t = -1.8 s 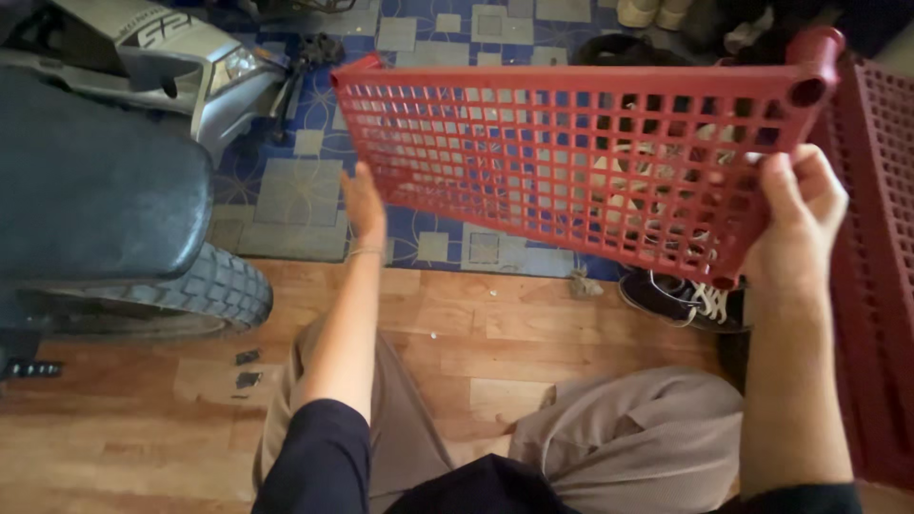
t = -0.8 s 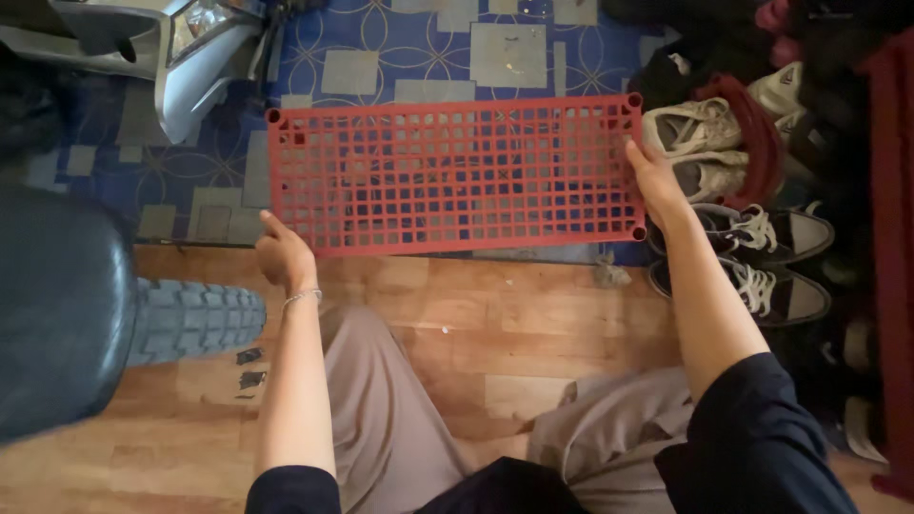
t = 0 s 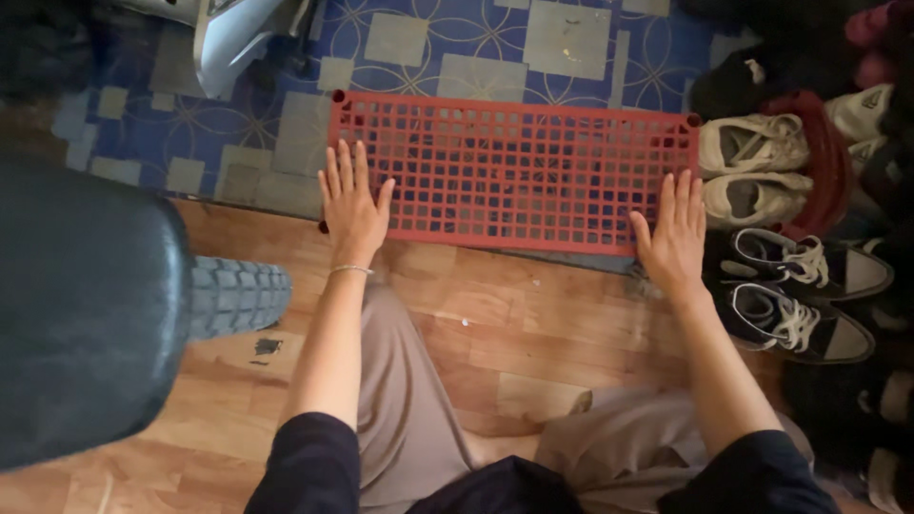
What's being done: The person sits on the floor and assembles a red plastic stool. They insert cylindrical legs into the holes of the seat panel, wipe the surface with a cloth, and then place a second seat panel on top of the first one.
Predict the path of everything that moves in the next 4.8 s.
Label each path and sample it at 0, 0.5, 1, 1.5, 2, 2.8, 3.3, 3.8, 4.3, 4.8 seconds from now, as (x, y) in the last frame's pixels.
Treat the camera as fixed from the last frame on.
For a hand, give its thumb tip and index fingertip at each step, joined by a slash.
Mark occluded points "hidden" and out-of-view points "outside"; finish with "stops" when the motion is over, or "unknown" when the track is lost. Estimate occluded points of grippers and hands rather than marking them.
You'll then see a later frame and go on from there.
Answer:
red plastic lattice panel: (511, 174) (505, 184) (484, 192) (476, 186) (497, 188) (511, 197) (501, 187) (484, 184) (475, 174) (488, 154)
left hand: (391, 181)/(357, 144) (420, 171)/(384, 124) (452, 158)/(424, 108) (559, 172)/(556, 127) (419, 145)/(382, 109) (325, 112)/(330, 111) (427, 147)/(394, 102) (449, 161)/(422, 116) (545, 238)/(540, 181) (544, 216)/(551, 172)
right hand: (631, 215)/(670, 176) (644, 172)/(689, 131) (609, 165)/(653, 122) (569, 170)/(585, 129) (534, 173)/(554, 133) (415, 189)/(433, 138) (573, 165)/(612, 123) (593, 172)/(626, 135) (595, 210)/(632, 174) (589, 238)/(624, 206)

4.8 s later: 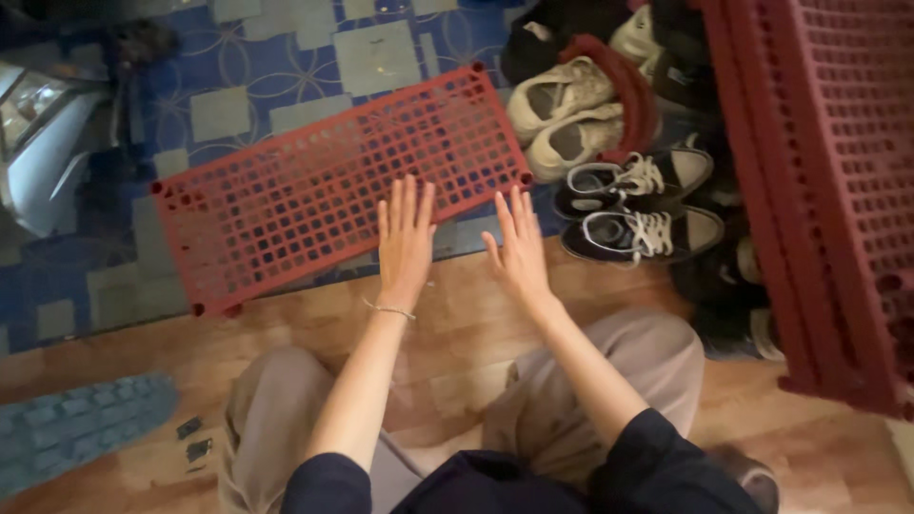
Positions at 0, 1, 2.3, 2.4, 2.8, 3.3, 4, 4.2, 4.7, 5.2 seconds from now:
small whitish cloth: (529, 262) (529, 262) (542, 235) (541, 236) (549, 242) (672, 196) outside outside (857, 193) (789, 115)
red plastic tube leg: hidden outside outside outside outside outside outside outside (855, 149) (657, 166)
left hand: (440, 226)/(426, 185) (437, 286)/(419, 267) (496, 232)/(494, 228) (495, 231)/(492, 226) (551, 222)/(549, 216) (660, 216)/(654, 211) (890, 252)/(909, 225) (858, 240)/(867, 211) (771, 159)/(784, 190) (600, 188)/(629, 208)
right hand: (483, 232)/(501, 191) (549, 236)/(556, 213) (586, 245)/(593, 251) (585, 248)/(593, 250) (545, 264)/(565, 216) (683, 209)/(668, 201) outside outside (851, 223)/(873, 217) (782, 123)/(791, 123)

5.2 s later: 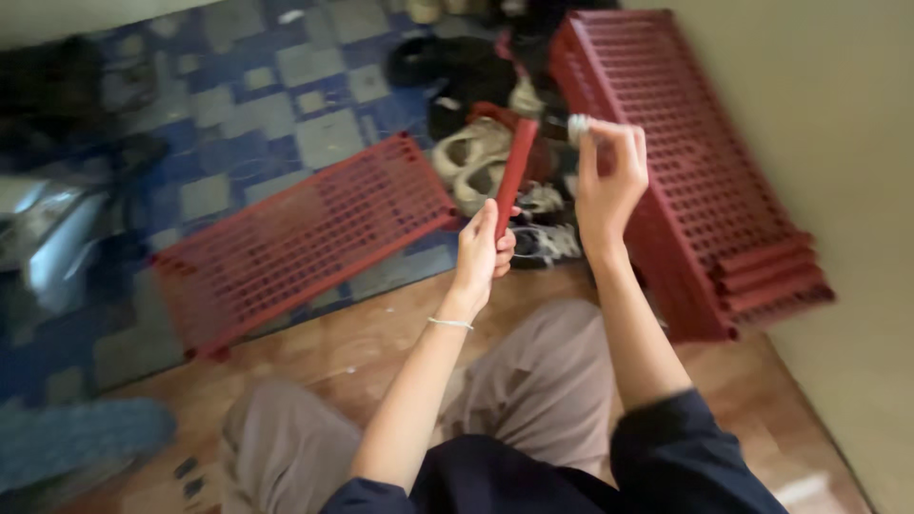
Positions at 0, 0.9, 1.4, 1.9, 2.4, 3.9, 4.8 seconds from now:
small whitish cloth: (578, 128) (433, 236) (441, 233) (480, 162) (458, 228) (471, 278) (482, 303)
red plastic tube leg: (513, 178) (437, 210) (409, 209) (411, 242) (378, 210) (385, 247) (304, 286)
left hand: (487, 204)/(516, 218) (421, 235)/(447, 257) (406, 226)/(436, 251) (405, 249)/(425, 284) (394, 228)/(417, 218) (409, 258)/(415, 252) (315, 303)/(323, 305)
right hand: (579, 135)/(582, 134) (443, 240)/(436, 229) (458, 231)/(458, 230) (487, 171)/(488, 165) (462, 227)/(459, 219) (476, 280)/(471, 276) (491, 300)/(492, 281)

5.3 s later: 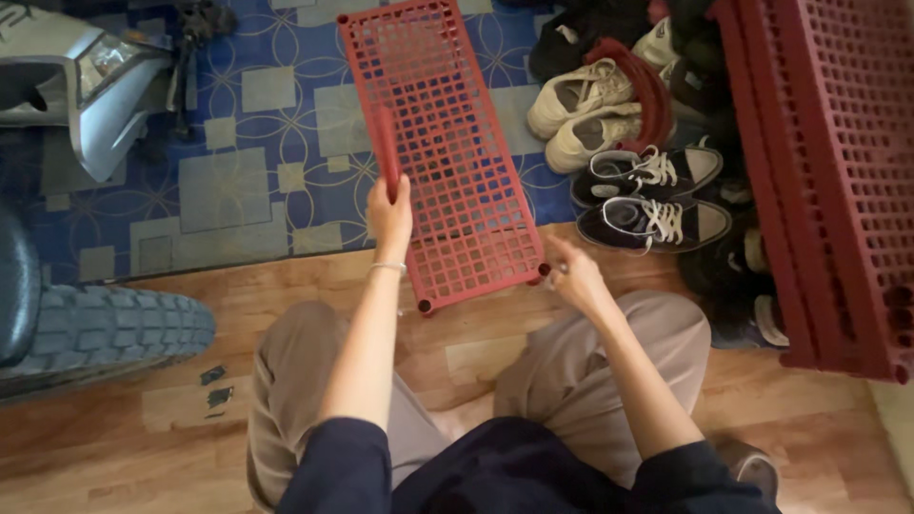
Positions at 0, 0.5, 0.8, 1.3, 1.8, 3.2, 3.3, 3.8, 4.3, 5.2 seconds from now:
small whitish cloth: (554, 276) (577, 236) (586, 240) (582, 250) (574, 254) (575, 252) (583, 250) (620, 238) outside (912, 196)
red plastic tube leg: (390, 160) (527, 195) (564, 226) (561, 240) (565, 240) (566, 238) (565, 237) (565, 244) (565, 251) (565, 251)
red plastic tube leg: outside outside outside outside outside outside outside outside (893, 234) (835, 175)
left hand: (406, 179)/(399, 179) (550, 227)/(547, 210) (562, 255)/(553, 231) (538, 261)/(548, 230) (551, 261)/(549, 246) (552, 262)/(553, 241) (552, 260)/(552, 241) (579, 250)/(581, 201) (879, 243)/(895, 224) (829, 195)/(844, 199)
right hand: (558, 268)/(552, 238) (581, 220)/(568, 227) (563, 244)/(560, 211) (551, 248)/(565, 234) (545, 244)/(562, 241) (552, 251)/(568, 219) (551, 244)/(569, 226) (635, 222)/(618, 208) outside outside

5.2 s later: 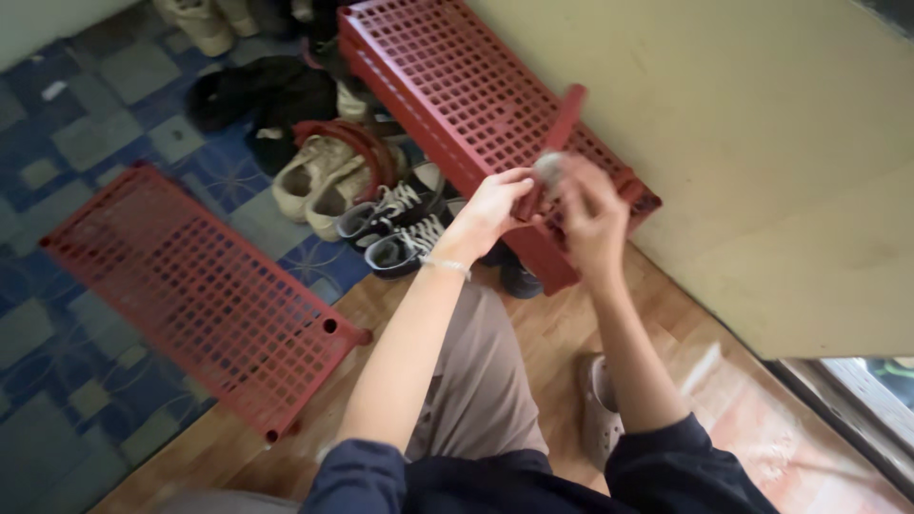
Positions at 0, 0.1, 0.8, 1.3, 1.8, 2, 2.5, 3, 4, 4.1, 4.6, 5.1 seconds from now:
small whitish cloth: (548, 170) (499, 190) (265, 249) (259, 218) (334, 176) (288, 283) (312, 198) (234, 369) (271, 281) (267, 291) (292, 325) (301, 400)
red plastic tube leg: (553, 147) (520, 140) (282, 254) (255, 258) (321, 282) (263, 269) (247, 334) (162, 307) (246, 341) (240, 349) (162, 375) (185, 407)
left hand: (526, 180)/(541, 176) (490, 181)/(507, 174) (289, 305)/(274, 283) (263, 311)/(277, 296) (297, 316)/(341, 292) (252, 309)/(303, 280) (233, 353)/(277, 334) (166, 318)/(204, 291) (233, 325)/(259, 305) (227, 332)/(251, 309) (220, 342)/(210, 338) (219, 398)/(191, 395)
right hand: (564, 181)/(561, 166) (512, 212)/(509, 191) (293, 263)/(272, 254) (289, 236)/(282, 231) (354, 187)/(340, 174) (317, 279)/(303, 263) (321, 207)/(312, 196) (263, 371)/(235, 372) (290, 278)/(281, 271) (285, 293)/(278, 284) (299, 332)/(280, 327) (311, 384)/(283, 346)

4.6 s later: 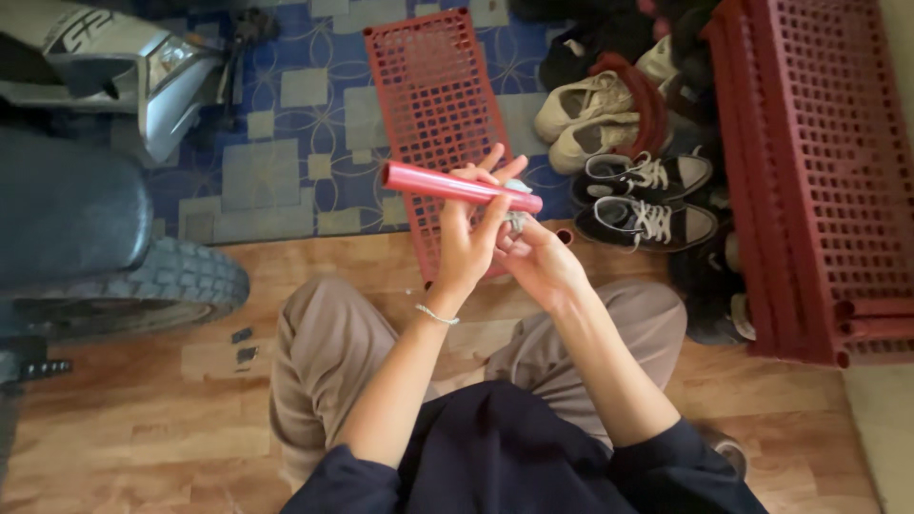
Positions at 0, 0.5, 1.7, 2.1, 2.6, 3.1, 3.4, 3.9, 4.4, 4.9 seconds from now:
small whitish cloth: (516, 214) (477, 280) (457, 260) (443, 259) (445, 271) (455, 272) (497, 263) (561, 249) (563, 240) (616, 223)
red plastic tube leg: (561, 237) (561, 237) (561, 237) (561, 237) (561, 237) (561, 237) (561, 237) (542, 236) (551, 222) hidden
red plastic tube leg: (461, 188) (419, 230) (425, 247) (424, 256) (426, 266) (422, 261) (414, 262) (411, 257) (410, 245) (446, 236)
left hand: (505, 188)/(498, 182) (437, 239)/(424, 224) (433, 271)/(432, 243) (437, 277)/(431, 256) (435, 282)/(431, 261) (435, 277)/(427, 255) (436, 266)/(416, 256) (429, 237)/(421, 263) (436, 232)/(410, 223) (600, 231)/(605, 168)
right hand: (519, 223)/(504, 212) (492, 273)/(487, 230) (435, 263)/(430, 233) (420, 272)/(415, 243) (423, 277)/(415, 255) (432, 282)/(425, 245) (550, 232)/(584, 187) (537, 235)/(545, 226) (538, 230)/(557, 203) (596, 213)/(606, 188)

